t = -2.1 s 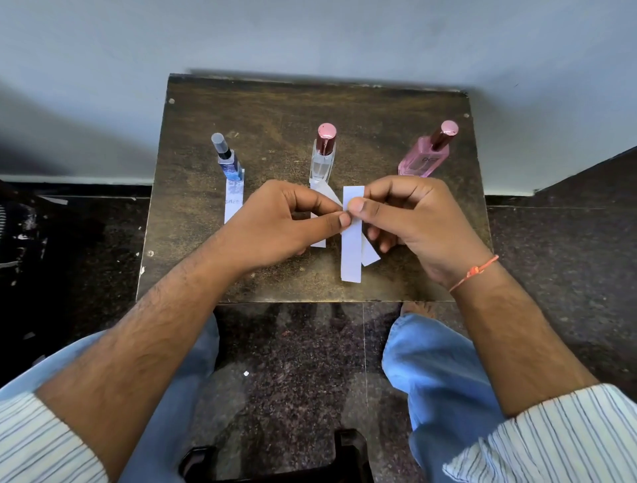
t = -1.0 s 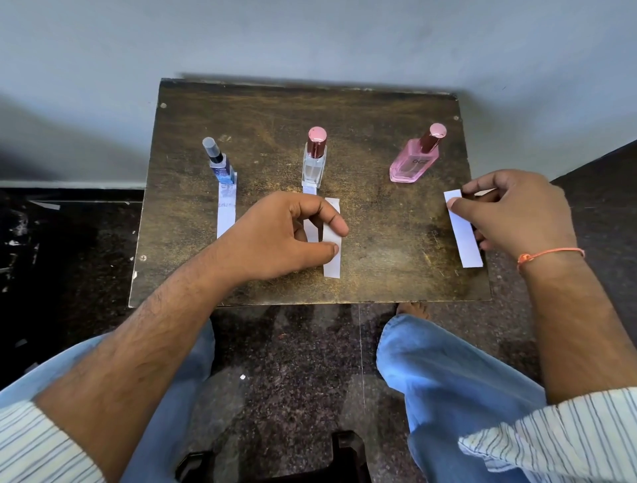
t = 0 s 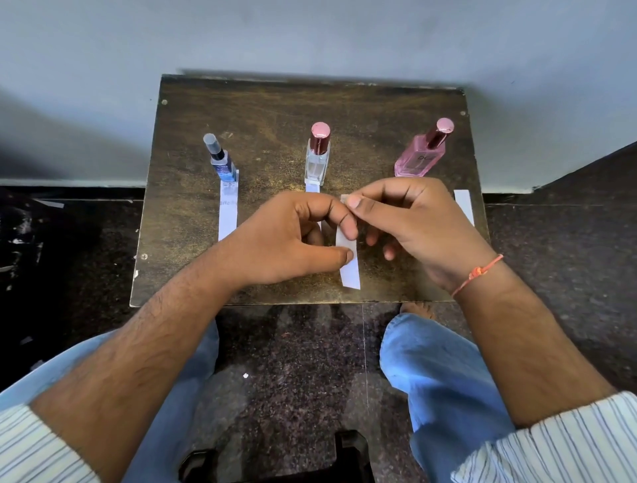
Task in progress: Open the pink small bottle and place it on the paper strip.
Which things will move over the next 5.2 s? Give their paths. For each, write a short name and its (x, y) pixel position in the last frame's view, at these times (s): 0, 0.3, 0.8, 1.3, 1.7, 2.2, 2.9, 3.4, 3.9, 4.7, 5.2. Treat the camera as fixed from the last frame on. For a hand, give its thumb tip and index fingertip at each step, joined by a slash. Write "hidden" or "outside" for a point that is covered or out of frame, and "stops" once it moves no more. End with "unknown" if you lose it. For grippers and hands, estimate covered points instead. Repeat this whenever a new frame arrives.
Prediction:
pink glass perfume bottle: (419, 158) (419, 158) (419, 158) (419, 158) (413, 167) (349, 219) (338, 229) (337, 228) (331, 224) (392, 187) (368, 194)
metallic pink bottle cap: (440, 131) (440, 131) (440, 131) (440, 131) (435, 143) (358, 184) (358, 186) (440, 169) (426, 173) stops
white paper strip: (347, 242) (338, 241) (325, 233) (330, 237) (322, 225) (323, 225) (324, 230) (326, 199) (318, 192) (317, 230) (313, 227)
left hand: (343, 258)/(342, 244) (346, 234)/(343, 223) (330, 228)/(335, 228) (326, 231)/(315, 214) (315, 221)/(337, 227) (332, 246)/(340, 222) (348, 250)/(322, 256) (344, 248)/(330, 250) (335, 246)/(329, 242) (336, 230)/(341, 223) (325, 226)/(330, 221)
right hand: (353, 202)/(348, 207) (354, 197)/(350, 204) (405, 181)/(412, 169) (412, 172)/(442, 117) (413, 171)/(418, 150) (354, 222)/(348, 193) (358, 200)/(354, 181) (430, 172)/(433, 162) (409, 175)/(415, 149) (385, 171)/(371, 167) (356, 199)/(347, 160)

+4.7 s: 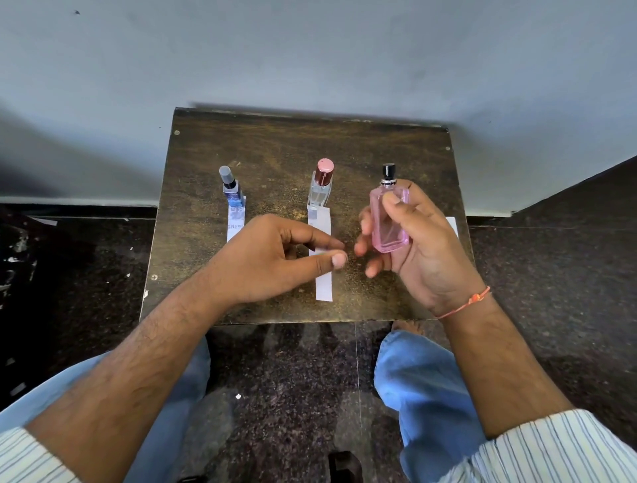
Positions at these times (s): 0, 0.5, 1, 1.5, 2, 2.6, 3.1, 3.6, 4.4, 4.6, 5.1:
pink glass perfume bottle: (389, 217) (368, 222) (365, 240) (360, 250) (384, 252) (388, 247) (375, 243) (374, 243) (391, 239) (394, 250) (389, 251)
white paper strip: (322, 254) (317, 251) (313, 234) (317, 236) (315, 246) (329, 261) (334, 260) (333, 259) (332, 257) (333, 254) (337, 258)
left hand: (341, 255)/(343, 247) (328, 250)/(333, 246) (328, 242)/(329, 227) (326, 249)/(334, 228) (326, 254)/(333, 241) (336, 270)/(349, 261) (339, 272)/(353, 263) (340, 270)/(356, 260) (344, 267)/(358, 255) (342, 261)/(356, 250) (338, 267)/(349, 263)
right hand: (383, 203)/(370, 199) (358, 227)/(349, 192) (340, 266)/(341, 221) (346, 267)/(337, 246) (370, 224)/(348, 238) (376, 195)/(355, 235) (373, 205)/(359, 227) (372, 209)/(353, 224) (358, 204)/(352, 232) (351, 236)/(351, 240) (349, 241)/(347, 246)

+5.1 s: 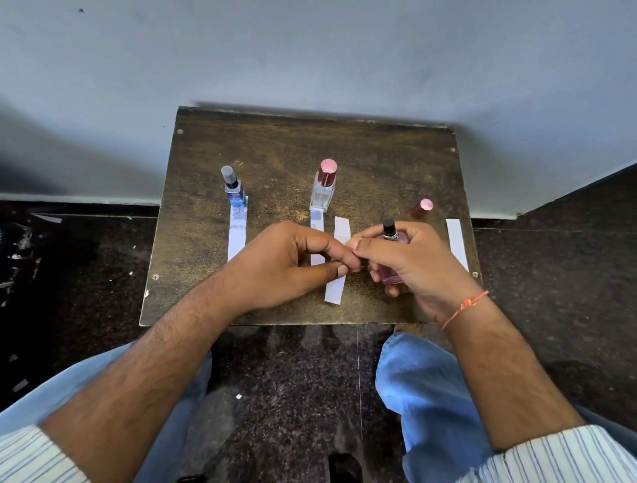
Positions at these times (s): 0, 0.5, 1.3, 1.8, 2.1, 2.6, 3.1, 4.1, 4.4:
pink glass perfume bottle: (392, 254) (421, 224) (414, 219) (415, 220) (416, 220) (371, 245) (346, 241) (327, 242) (322, 243)
metallic pink bottle cap: (423, 208) (423, 208) (423, 208) (423, 208) (423, 208) (423, 208) (423, 208) (399, 193) (378, 204)
white paper strip: (339, 260) (371, 246) (367, 238) (374, 240) (373, 250) stops
left hand: (341, 269)/(352, 265) (338, 265)/(343, 266) (328, 261)/(329, 271) (330, 263)/(332, 272) (331, 261)/(331, 272) (348, 252)/(347, 216) (342, 251)/(345, 234) (320, 250)/(330, 223) (323, 249)/(330, 222)
right hand: (352, 243)/(350, 248) (389, 223)/(396, 236) (392, 215)/(409, 239) (394, 217)/(406, 233) (391, 216)/(403, 222) (350, 219)/(359, 218) (362, 212)/(359, 207) (401, 204)/(408, 179) (384, 216)/(387, 191)

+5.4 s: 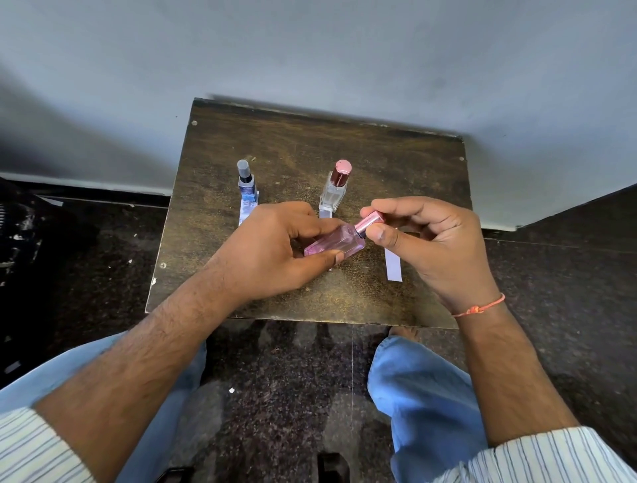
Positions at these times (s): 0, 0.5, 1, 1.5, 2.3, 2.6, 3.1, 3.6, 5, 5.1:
pink glass perfume bottle: (335, 243) (334, 242) (336, 239) (334, 221) (367, 230) (366, 220) (418, 197) (402, 203) stops
metallic pink bottle cap: (369, 222) (367, 226) (367, 220) (363, 195) (397, 197) (399, 193) (443, 177) (422, 186) stops
left hand: (336, 253)/(346, 223) (337, 249)/(347, 218) (338, 247)/(347, 217) (340, 230)/(334, 197) (340, 257)/(351, 236) (341, 249)/(350, 221) (333, 243)/(339, 231) (326, 247)/(333, 238) stops
right hand: (371, 233)/(375, 205) (369, 236)/(375, 210) (364, 233)/(373, 204) (354, 232)/(355, 224) (375, 239)/(370, 215) (376, 237)/(383, 211) (424, 213)/(433, 183) (411, 215)/(414, 186) stops

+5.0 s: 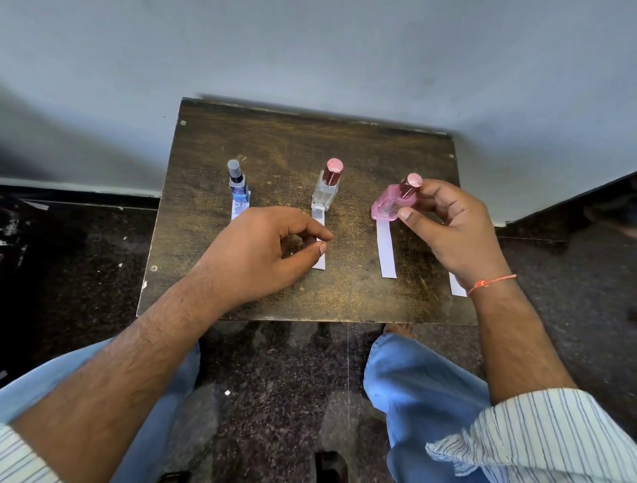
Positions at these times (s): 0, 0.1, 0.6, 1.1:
left hand: (323, 248)/(333, 239) (322, 247)/(330, 238) (330, 251)/(340, 243) (347, 258)/(357, 249)
right hand: (401, 213)/(402, 186) (400, 215)/(404, 184) (440, 245)/(446, 218) (453, 257)/(454, 232)

